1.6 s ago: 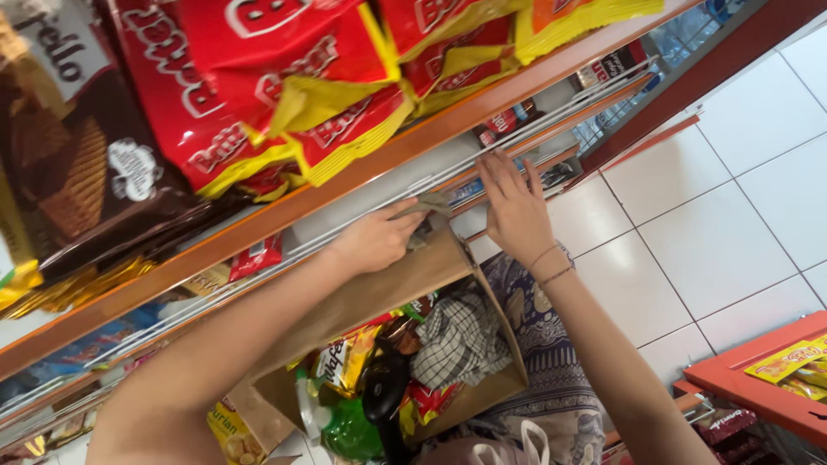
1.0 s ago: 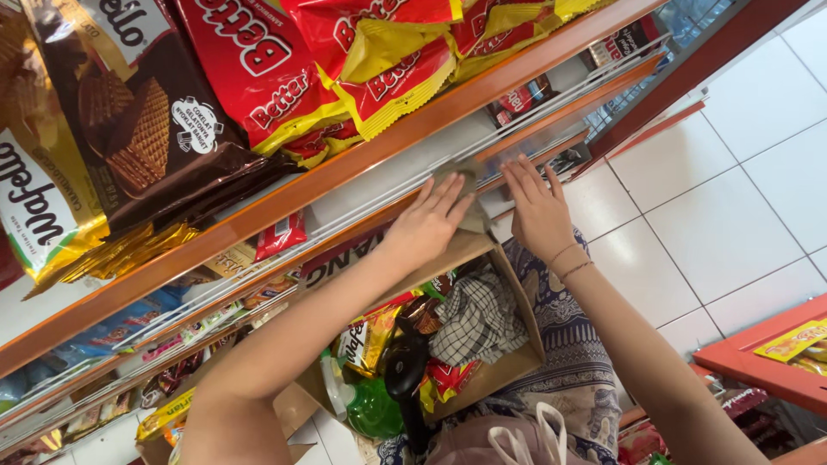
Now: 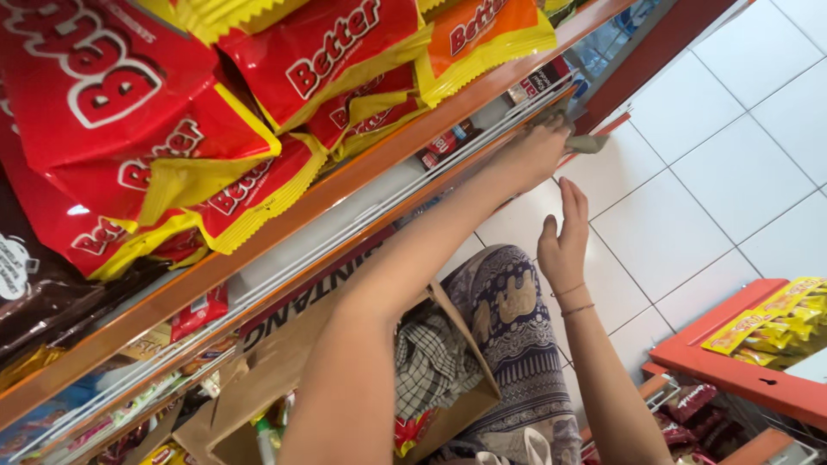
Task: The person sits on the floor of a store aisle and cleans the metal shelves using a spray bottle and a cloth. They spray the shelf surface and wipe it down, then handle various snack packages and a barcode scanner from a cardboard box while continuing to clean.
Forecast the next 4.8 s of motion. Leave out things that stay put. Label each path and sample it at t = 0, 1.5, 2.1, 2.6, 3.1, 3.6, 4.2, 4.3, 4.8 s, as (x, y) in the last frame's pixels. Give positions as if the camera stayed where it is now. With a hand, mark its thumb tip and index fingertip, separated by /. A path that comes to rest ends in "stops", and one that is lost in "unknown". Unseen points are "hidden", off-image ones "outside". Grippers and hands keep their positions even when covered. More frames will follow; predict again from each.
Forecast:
small olive-green cloth: (572, 136) (238, 357) outside (178, 382) (178, 370) (217, 337) (202, 365) (205, 363) (278, 285)
left hand: (568, 146)/(563, 133) (237, 382)/(234, 356) outside (170, 397)/(178, 378) (176, 364)/(186, 356) (207, 354)/(216, 332) (194, 399)/(195, 372) (195, 397)/(198, 370) (274, 332)/(279, 302)
right hand: (552, 220)/(562, 179) (257, 382)/(250, 351) (206, 416)/(213, 396) (223, 398)/(226, 383) (269, 383)/(263, 367) (275, 376)/(264, 362) (302, 365)/(290, 349) (303, 362)/(292, 348) (307, 360)/(301, 342)

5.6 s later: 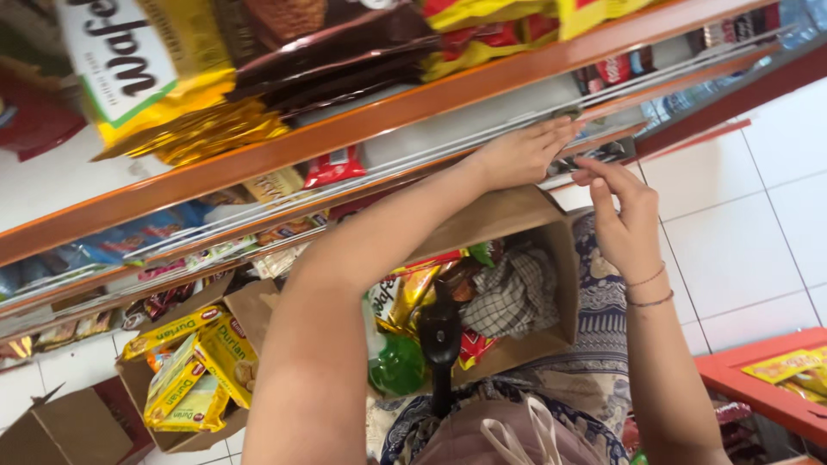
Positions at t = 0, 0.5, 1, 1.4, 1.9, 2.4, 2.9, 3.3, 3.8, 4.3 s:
small olive-green cloth: (566, 123) (489, 142) (459, 257) (417, 287) (440, 297) (445, 288) stops
checkered cloth: (510, 293) (510, 293) (510, 293) (494, 299) (512, 328) (500, 352) (445, 348) (412, 322) (382, 372) (491, 331)
left hand: (535, 167)/(538, 153) (462, 183)/(471, 161) (398, 306)/(436, 264) (407, 334)/(378, 301) (439, 387)/(428, 355) (481, 407)/(475, 355) (360, 358)/(370, 318) (289, 327)/(317, 291) (348, 338)/(364, 303) (285, 297)/(252, 235)
right hand: (594, 175)/(582, 162) (588, 196)/(575, 181) (549, 270)/(533, 250) (497, 350)/(485, 304) (532, 330)/(537, 314) (573, 399)/(538, 325) (522, 409)/(515, 318) (527, 292)/(495, 284) (492, 406)/(422, 327) (590, 369)/(517, 260)

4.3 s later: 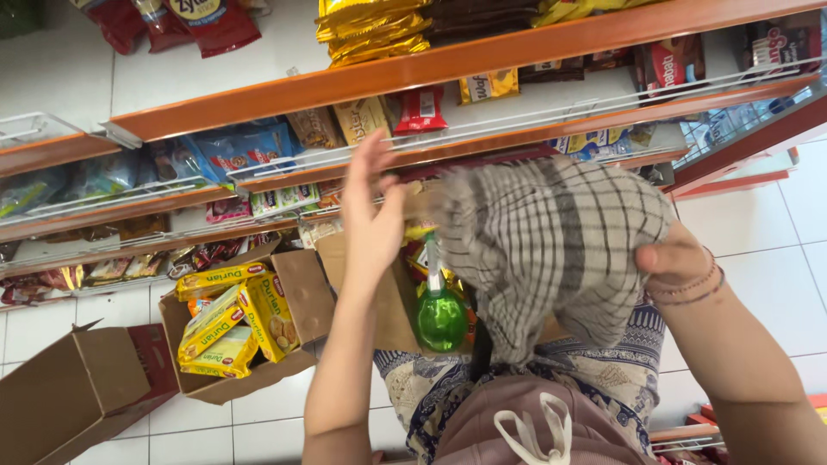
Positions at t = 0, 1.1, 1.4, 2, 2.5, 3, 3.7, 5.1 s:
checkered cloth: (556, 245) (499, 210) (523, 238) (519, 227) (489, 147) (476, 60) (673, 33) (705, 33)
left hand: (395, 187)/(381, 132) (477, 215)/(493, 198) (512, 235)/(530, 213) (499, 246)/(478, 202) (486, 191)/(497, 141) (509, 70)/(527, 34) (747, 34)/outside (773, 46)/(804, 15)
right hand: (646, 259)/(589, 184) (557, 226)/(553, 188) (585, 220)/(532, 208) (564, 196)/(531, 188) (546, 145)/(543, 129) (676, 60)/(653, 54) outside outside

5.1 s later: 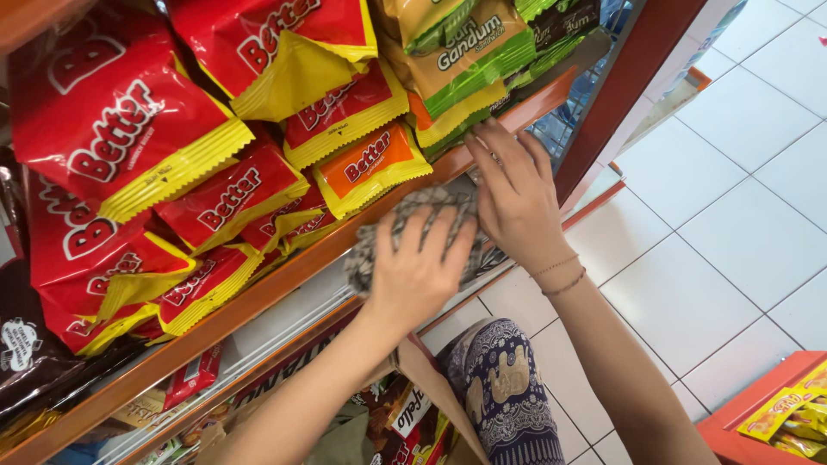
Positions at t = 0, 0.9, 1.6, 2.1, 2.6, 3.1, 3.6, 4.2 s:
checkered cloth: (413, 239) (471, 209) (500, 189) (337, 288) (216, 366) (300, 302) (225, 387) (222, 378)
left hand: (459, 246)/(463, 218) (511, 207)/(498, 159) (528, 196)/(524, 147) (365, 279)/(359, 238) (242, 359)/(241, 331) (330, 299)/(326, 267) (248, 378)/(243, 351) (256, 373)/(224, 341)
right hand: (493, 178)/(471, 140) (552, 192)/(545, 162) (583, 207)/(580, 180) (430, 258)/(413, 239) (381, 281)/(357, 268) (380, 287)/(361, 269) (318, 329)/(273, 322) (317, 340)/(288, 333)

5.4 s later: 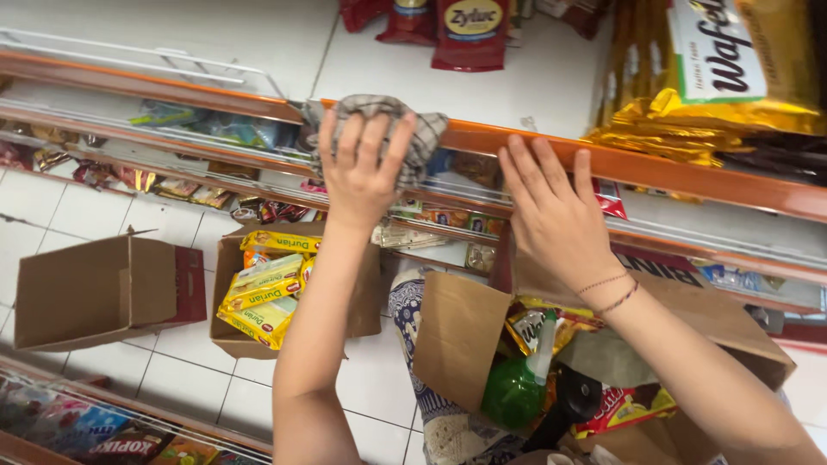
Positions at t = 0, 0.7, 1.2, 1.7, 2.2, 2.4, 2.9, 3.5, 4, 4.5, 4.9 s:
checkered cloth: (372, 136) (337, 143) (319, 162) (453, 202) (441, 205) (387, 190) (434, 179) (387, 181) (482, 190) (465, 221) (438, 212)
left hand: (398, 142)/(406, 115) (385, 143)/(346, 117) (355, 170)/(311, 145) (458, 216)/(460, 186) (445, 221)/(449, 192) (411, 203)/(383, 177) (443, 191)/(468, 175) (400, 196)/(418, 176) (480, 211)/(510, 192) (447, 244)/(491, 216) (427, 231)/(464, 204)
right hand: (520, 208)/(504, 154) (507, 203)/(501, 150) (504, 222)/(493, 155) (522, 262)/(501, 209) (534, 257)/(520, 208) (537, 256)/(527, 211) (531, 253)/(526, 217) (535, 251)/(530, 216) (536, 245)/(551, 202) (544, 248)/(543, 236) (544, 249)/(544, 237)

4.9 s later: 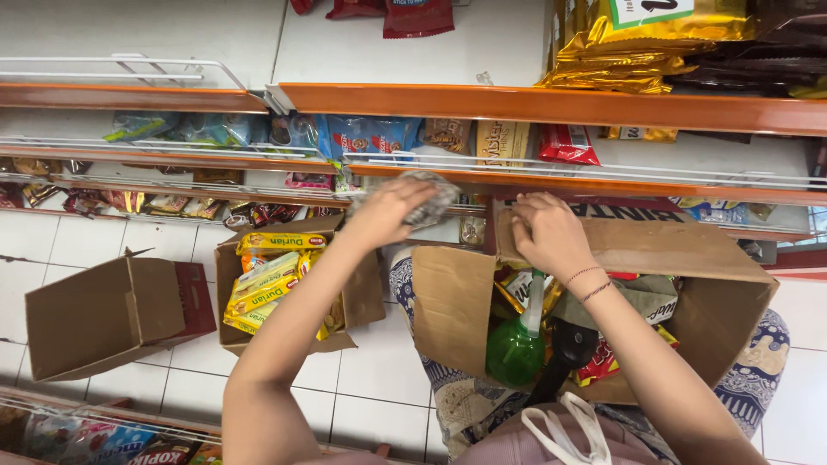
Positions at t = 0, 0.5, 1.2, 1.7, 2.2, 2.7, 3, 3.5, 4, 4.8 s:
checkered cloth: (413, 200) (433, 208) (380, 183) (441, 181) (466, 176) (481, 168) (485, 170) (526, 171) (629, 171) (793, 193)
Bintang cardboard box of snacks and supplies: (607, 300) (607, 300) (607, 300) (607, 300) (576, 280) (588, 278) (586, 283) (592, 278) (604, 267) (667, 269)
left hand: (406, 220)/(437, 189) (426, 229)/(459, 195) (391, 199)/(413, 178) (451, 198)/(470, 182) (475, 191)/(501, 177) (490, 188)/(518, 176) (484, 196)/(521, 183) (535, 197)/(555, 180) (634, 199)/(658, 179) (803, 222)/outside
right hand: (518, 222)/(517, 211) (520, 223)/(519, 212) (513, 220)/(511, 193) (509, 212)/(501, 192) (618, 242)/(616, 224) (648, 264)/(648, 255) (648, 266)/(650, 257) (651, 262)/(656, 253) (674, 266)/(686, 246) outside

